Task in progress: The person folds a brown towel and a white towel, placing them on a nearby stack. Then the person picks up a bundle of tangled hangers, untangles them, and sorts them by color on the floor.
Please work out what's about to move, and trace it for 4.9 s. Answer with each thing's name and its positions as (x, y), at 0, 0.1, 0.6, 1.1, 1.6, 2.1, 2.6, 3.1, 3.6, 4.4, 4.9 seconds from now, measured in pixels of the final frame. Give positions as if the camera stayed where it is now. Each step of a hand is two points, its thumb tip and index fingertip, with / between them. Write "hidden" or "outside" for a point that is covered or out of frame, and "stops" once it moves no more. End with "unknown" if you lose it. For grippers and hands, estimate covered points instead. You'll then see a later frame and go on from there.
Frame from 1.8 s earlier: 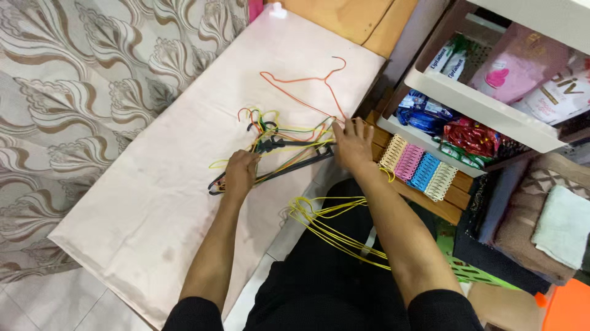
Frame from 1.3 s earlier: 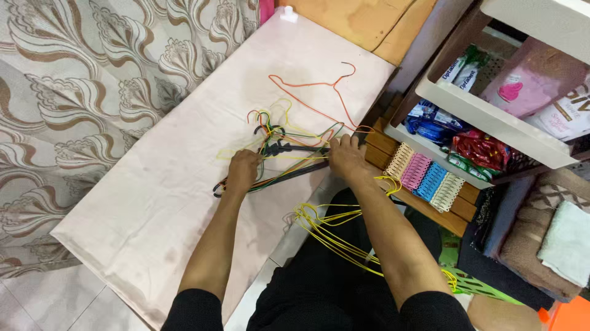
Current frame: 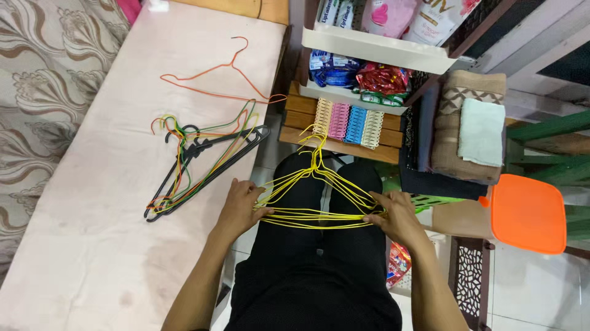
green wire hanger: (198, 153) (198, 153) (198, 153) (198, 153) (198, 153) (198, 155) (193, 145) (188, 141) (189, 144) (183, 142) (175, 137)
orange wire hanger: (194, 156) (194, 156) (194, 156) (194, 156) (194, 156) (193, 159) (188, 153) (182, 150) (183, 153) (176, 151) (168, 147)
left hand: (272, 213)/(263, 190) (272, 213)/(264, 191) (269, 210)/(258, 186) (205, 166)/(200, 160) (214, 167)/(212, 166) (209, 167)/(209, 168) (190, 165)/(189, 164) (180, 166)/(179, 166) (181, 173)/(181, 174) (176, 174)/(174, 175) (169, 173)/(169, 173)
right hand: (366, 221)/(373, 193) (365, 219)/(372, 192) (360, 210)/(371, 186) (311, 169)/(313, 158) (280, 156)/(278, 151) (250, 149)/(244, 145) (240, 152)/(232, 152) (220, 143)/(219, 139) (219, 143)/(220, 140) (208, 141)/(211, 140) (203, 139)/(201, 141)

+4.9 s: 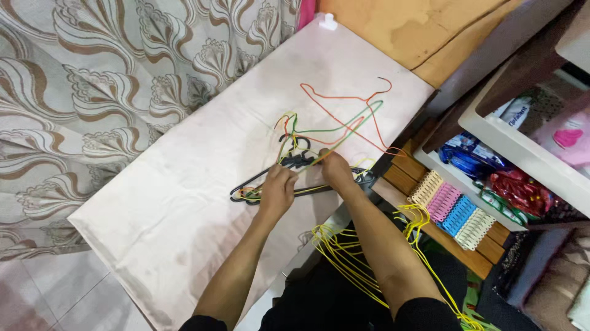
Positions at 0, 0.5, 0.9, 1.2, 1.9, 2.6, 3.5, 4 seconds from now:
yellow wire hanger: (302, 175) (303, 178) (310, 178) (316, 180) (326, 184) (325, 182) (380, 175) (420, 217)
green wire hanger: (310, 148) (314, 142) (297, 119) (267, 116) (266, 124) (259, 145) (261, 154) (257, 161)
orange wire hanger: (302, 154) (306, 150) (294, 133) (269, 125) (268, 133) (266, 155) (268, 160) (266, 167)
left hand: (294, 177)/(293, 178) (293, 177)/(291, 176) (272, 161)/(273, 163) (250, 147)/(253, 149) (245, 142)/(248, 143) (245, 156)/(249, 156) (253, 166)/(249, 159) (349, 211)/(353, 195)
right hand: (323, 158)/(321, 159) (327, 164)/(323, 162) (334, 165)/(331, 161) (342, 167)/(338, 161) (352, 170)/(346, 166) (351, 169)/(348, 167) (404, 164)/(401, 160) (449, 213)/(447, 211)

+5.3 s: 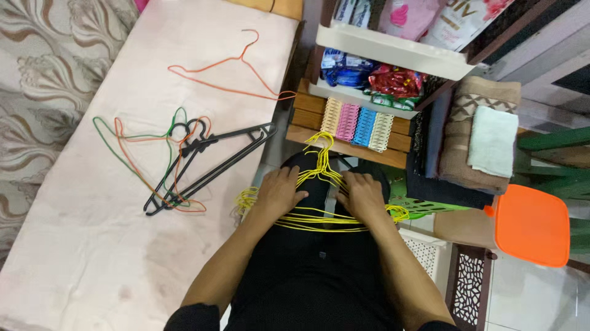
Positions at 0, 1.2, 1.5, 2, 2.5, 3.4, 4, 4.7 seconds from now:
orange wire hanger: (159, 163) (159, 163) (159, 163) (159, 163) (152, 168) (229, 138) (298, 167) (301, 196)
left hand: (305, 194)/(296, 171) (265, 176)/(256, 165) (187, 180)/(177, 175) (172, 178)/(166, 176) (165, 177)/(163, 182) (194, 164)/(203, 171) (224, 145)/(260, 153) (227, 184)/(232, 174)
right hand: (336, 195)/(343, 173) (321, 177)/(329, 162) (272, 169)/(275, 162) (251, 178)/(252, 170) (248, 177)/(248, 170) (277, 135)/(263, 107) (351, 190)/(351, 165) (340, 220)/(340, 195)

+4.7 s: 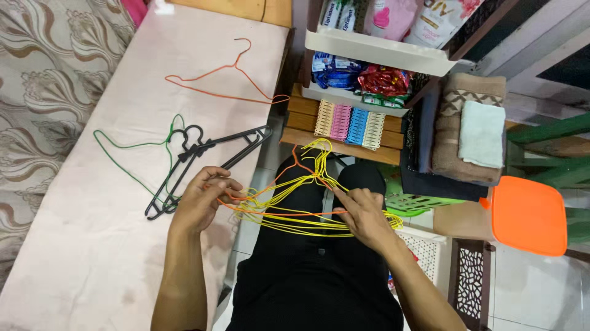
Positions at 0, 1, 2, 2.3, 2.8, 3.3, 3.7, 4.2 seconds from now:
bundle of yellow wire hangers: (316, 205) (319, 204) (311, 204) (310, 205) (310, 205) (314, 204) (318, 202) (329, 195)
orange wire hanger: (297, 191) (319, 202) (208, 160) (188, 167) (173, 174) stops
left hand: (224, 183)/(228, 174) (254, 190)/(255, 190) (137, 193)/(147, 192) (140, 210)/(140, 206) (148, 215)/(125, 220) (243, 159)/(238, 149) (264, 121)/(265, 106) (263, 113)/(266, 110)
right hand: (336, 213)/(334, 188) (348, 230)/(358, 200) (300, 177)/(305, 152) (316, 193)/(323, 169) (334, 202)/(338, 173) (338, 196)/(343, 190) (341, 194)/(348, 192) (352, 188)/(360, 188)

